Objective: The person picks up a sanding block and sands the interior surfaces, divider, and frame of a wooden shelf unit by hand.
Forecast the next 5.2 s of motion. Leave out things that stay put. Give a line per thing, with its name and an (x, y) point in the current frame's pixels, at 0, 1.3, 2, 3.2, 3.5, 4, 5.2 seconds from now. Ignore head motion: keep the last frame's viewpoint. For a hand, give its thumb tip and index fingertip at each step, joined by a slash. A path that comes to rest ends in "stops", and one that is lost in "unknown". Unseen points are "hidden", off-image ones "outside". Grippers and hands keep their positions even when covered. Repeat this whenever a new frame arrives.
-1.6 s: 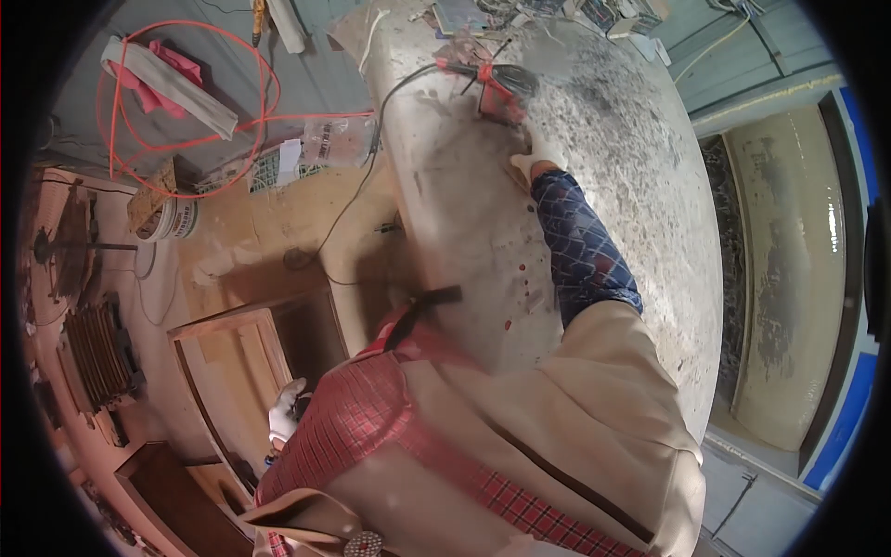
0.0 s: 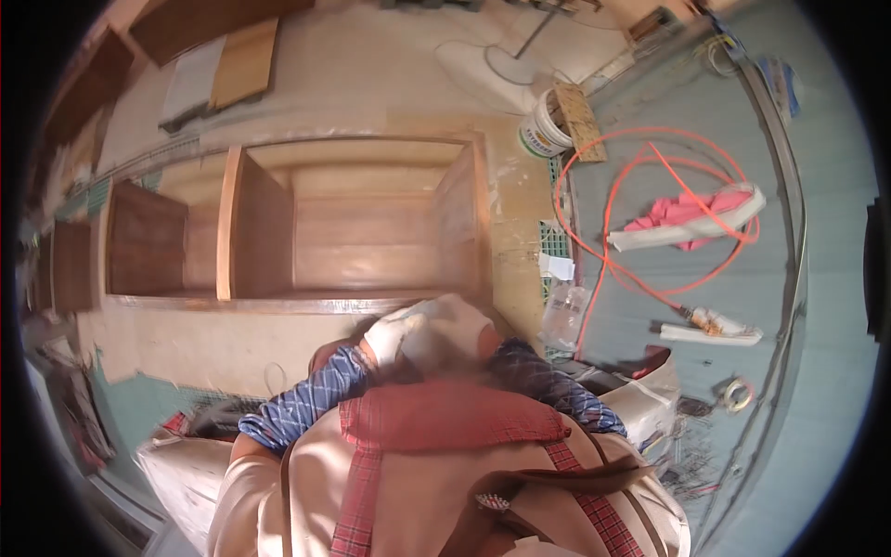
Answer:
blue sanding block with sandpaper: (426, 338) (470, 216) (439, 207) (437, 190) (436, 188) (479, 181) (462, 232)
left hand: (423, 330)/(434, 314) (482, 223)/(477, 211) (446, 208)/(445, 206) (466, 191)/(466, 182) (435, 187)/(438, 191) (479, 189)/(481, 178) (467, 239)/(466, 234)
right hand: (437, 322)/(437, 307) (501, 154)/(492, 160) (505, 157)/(494, 167) (510, 159)/(500, 176) (516, 165)/(506, 185) (505, 165)/(496, 172) (485, 159)/(480, 163)

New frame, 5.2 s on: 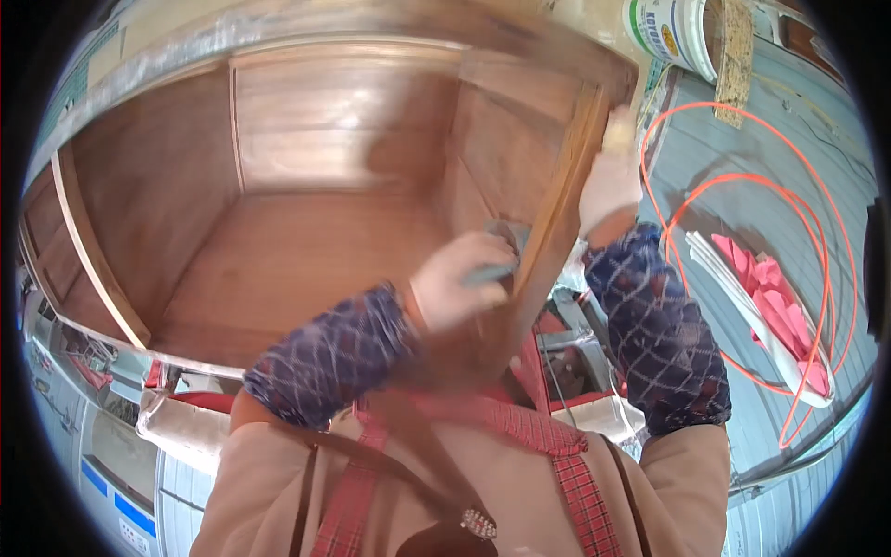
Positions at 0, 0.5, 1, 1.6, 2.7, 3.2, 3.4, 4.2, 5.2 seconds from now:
blue sanding block with sandpaper: (498, 258) (491, 251) (418, 307) (322, 348) (390, 344) (316, 339) (265, 356) (213, 349) (184, 321)
left hand: (504, 287)/(505, 264) (495, 269)/(493, 251) (397, 318)/(414, 304) (317, 353)/(322, 339) (383, 357)/(389, 339) (313, 363)/(316, 350) (263, 363)/(264, 346) (175, 349)/(166, 332) (116, 311)/(113, 306)
right hand: (612, 108)/(592, 101) (647, 102)/(593, 101) (617, 87)/(605, 93) (614, 89)/(623, 88) (607, 104)/(607, 100) (640, 102)/(624, 107) (649, 116)/(640, 120) (216, 323)/(217, 300) (197, 330)/(186, 322)

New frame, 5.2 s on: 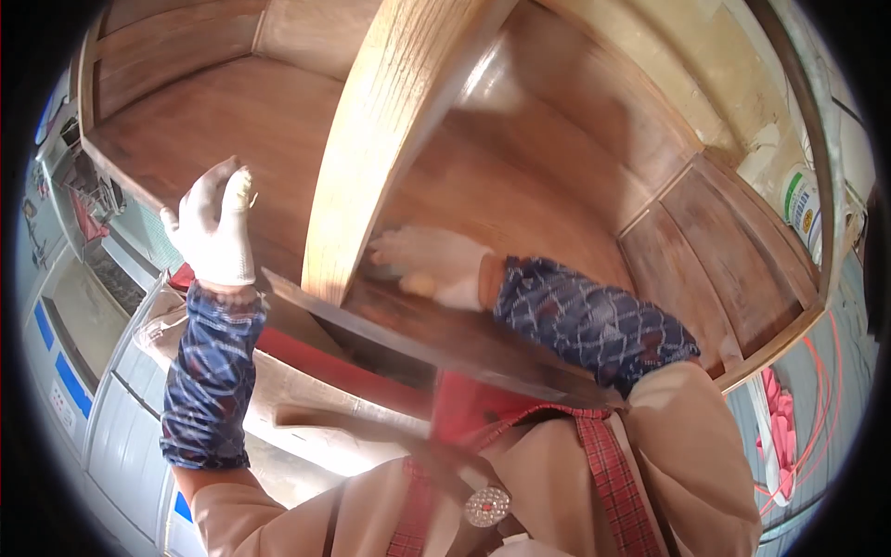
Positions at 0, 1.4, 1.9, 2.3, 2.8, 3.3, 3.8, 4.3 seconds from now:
blue sanding block with sandpaper: (379, 259) (430, 203) outside outside outside outside (547, 210) (718, 16)
left hand: (247, 181)/(235, 168) (253, 177)/(247, 175) (259, 175)/(255, 172) (252, 181)/(248, 177) (252, 191)/(248, 186) (251, 201)/(249, 196) (256, 194)/(250, 191) (260, 179)/(256, 176)
right hand: (406, 284)/(379, 260) (409, 256)/(378, 247) outside outside outside outside (616, 197)/(616, 145) unknown

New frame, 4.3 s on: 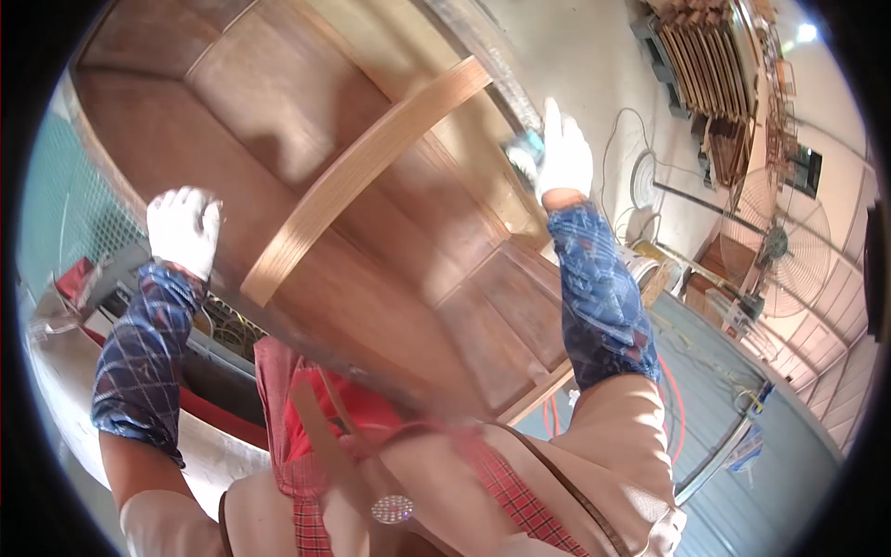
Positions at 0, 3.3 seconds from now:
blue sanding block with sandpaper: (526, 153) (480, 338)
left hand: (212, 204)/(206, 201) (134, 197)/(134, 184)
right hand: (512, 146)/(548, 99) (484, 344)/(484, 332)

